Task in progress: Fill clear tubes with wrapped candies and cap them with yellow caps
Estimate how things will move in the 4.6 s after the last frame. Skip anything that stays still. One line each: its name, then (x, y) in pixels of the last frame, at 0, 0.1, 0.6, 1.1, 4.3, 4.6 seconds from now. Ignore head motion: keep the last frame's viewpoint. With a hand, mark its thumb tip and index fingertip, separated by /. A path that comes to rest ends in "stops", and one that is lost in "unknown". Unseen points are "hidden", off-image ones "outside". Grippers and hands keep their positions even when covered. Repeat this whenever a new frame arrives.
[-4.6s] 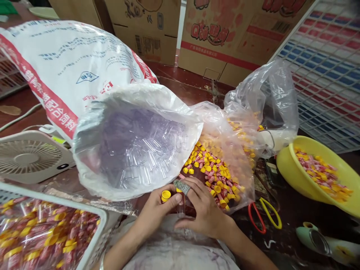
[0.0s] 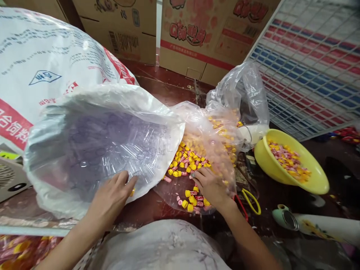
clear tube with yellow cap: (132, 193) (128, 195) (144, 214) (145, 207) hidden hidden
yellow cap with pink candy: hidden hidden (173, 181) (162, 198) hidden hidden
left hand: (121, 186)/(133, 183) (117, 188)/(131, 183) (156, 210)/(157, 206) (166, 205)/(165, 205) unknown
right hand: (194, 177)/(193, 179) (187, 176)/(185, 177) (174, 184)/(175, 178) (150, 225)/(156, 197) (194, 172)/(199, 178) (180, 182)/(183, 176)

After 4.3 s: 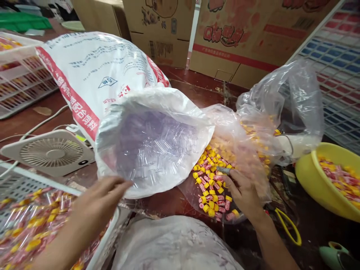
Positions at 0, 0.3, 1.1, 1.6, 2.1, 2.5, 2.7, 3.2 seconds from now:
clear tube with yellow cap: hidden hidden (190, 197) (190, 197) (178, 176) (176, 194) (183, 200) (184, 190)
yellow cap with pink candy: hidden hidden hidden hidden hidden (208, 187) (199, 196) (193, 193)
right hand: (223, 177)/(227, 184) (209, 184)/(211, 179) (179, 225)/(187, 188) (184, 223)/(190, 191) (209, 193)/(209, 197) (213, 183)/(211, 188) (204, 191)/(206, 200) (184, 212)/(194, 190)

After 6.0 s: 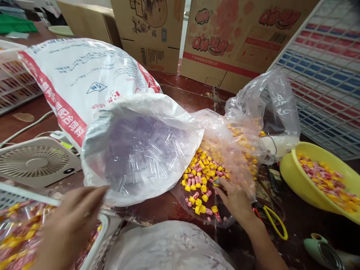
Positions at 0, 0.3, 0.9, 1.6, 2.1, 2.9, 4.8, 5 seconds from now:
clear tube with yellow cap: hidden hidden (179, 197) (157, 169) (186, 210) (174, 195) (101, 224) (25, 256)
yellow cap with pink candy: hidden hidden hidden hidden (209, 193) (182, 191) (104, 209) hidden
left hand: (113, 191)/(125, 182) (155, 169)/(162, 168) (181, 198)/(179, 199) (150, 164)/(158, 163) (196, 215)/(198, 208) (186, 204)/(185, 200) (105, 215)/(109, 201) (24, 252)/(30, 239)
right hand: (216, 186)/(218, 187) (213, 188)/(214, 183) (170, 217)/(176, 191) (215, 203)/(214, 203) (213, 190)/(211, 191) (190, 219)/(197, 183) unknown

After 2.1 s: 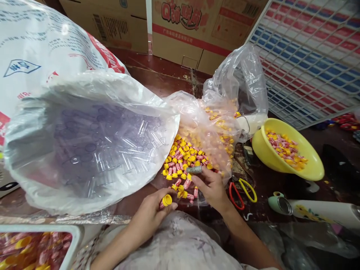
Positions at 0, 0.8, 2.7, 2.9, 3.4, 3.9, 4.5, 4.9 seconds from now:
clear tube with yellow cap: (166, 201) (150, 190) (57, 244) outside hidden hidden hidden hidden
yellow cap with pink candy: (188, 180) (158, 184) (60, 226) hidden hidden hidden hidden hidden
clear tube with yellow cap: hidden hidden hidden hidden hidden hidden (145, 190) (172, 196)
left hand: (176, 203)/(178, 196) (163, 196)/(162, 192) (60, 233)/(67, 214) outside outside unknown
right hand: (191, 176)/(190, 177) (169, 210)/(173, 172) unknown

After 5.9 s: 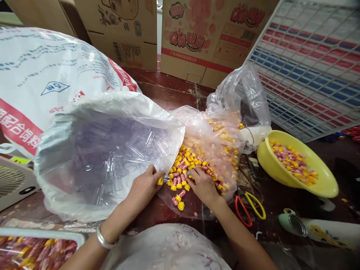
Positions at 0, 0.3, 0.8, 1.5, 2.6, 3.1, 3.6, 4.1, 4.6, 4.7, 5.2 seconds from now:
clear tube with yellow cap: (160, 181) (161, 193) (167, 194) (164, 184) (135, 216) hidden hidden hidden hidden hidden hidden
yellow cap with pink candy: hidden (183, 185) (178, 190) (171, 178) (147, 207) hidden hidden hidden hidden hidden hidden
clear tube with yellow cap: hidden hidden hidden hidden hidden hidden hidden hidden (164, 199) (163, 198) (139, 182)
left hand: (157, 180)/(163, 175) (166, 190)/(171, 186) (183, 195)/(182, 195) (169, 183)/(171, 181) (154, 217)/(152, 217) unknown
right hand: (189, 177)/(189, 177) (186, 184)/(191, 185) (166, 209)/(175, 183) (198, 183)/(195, 187) (158, 238)/(164, 196) (191, 186)/(191, 188) (183, 199)/(177, 199) (192, 189)/(193, 189) (167, 197)/(167, 192) (159, 212)/(162, 192) (188, 182)/(189, 177)

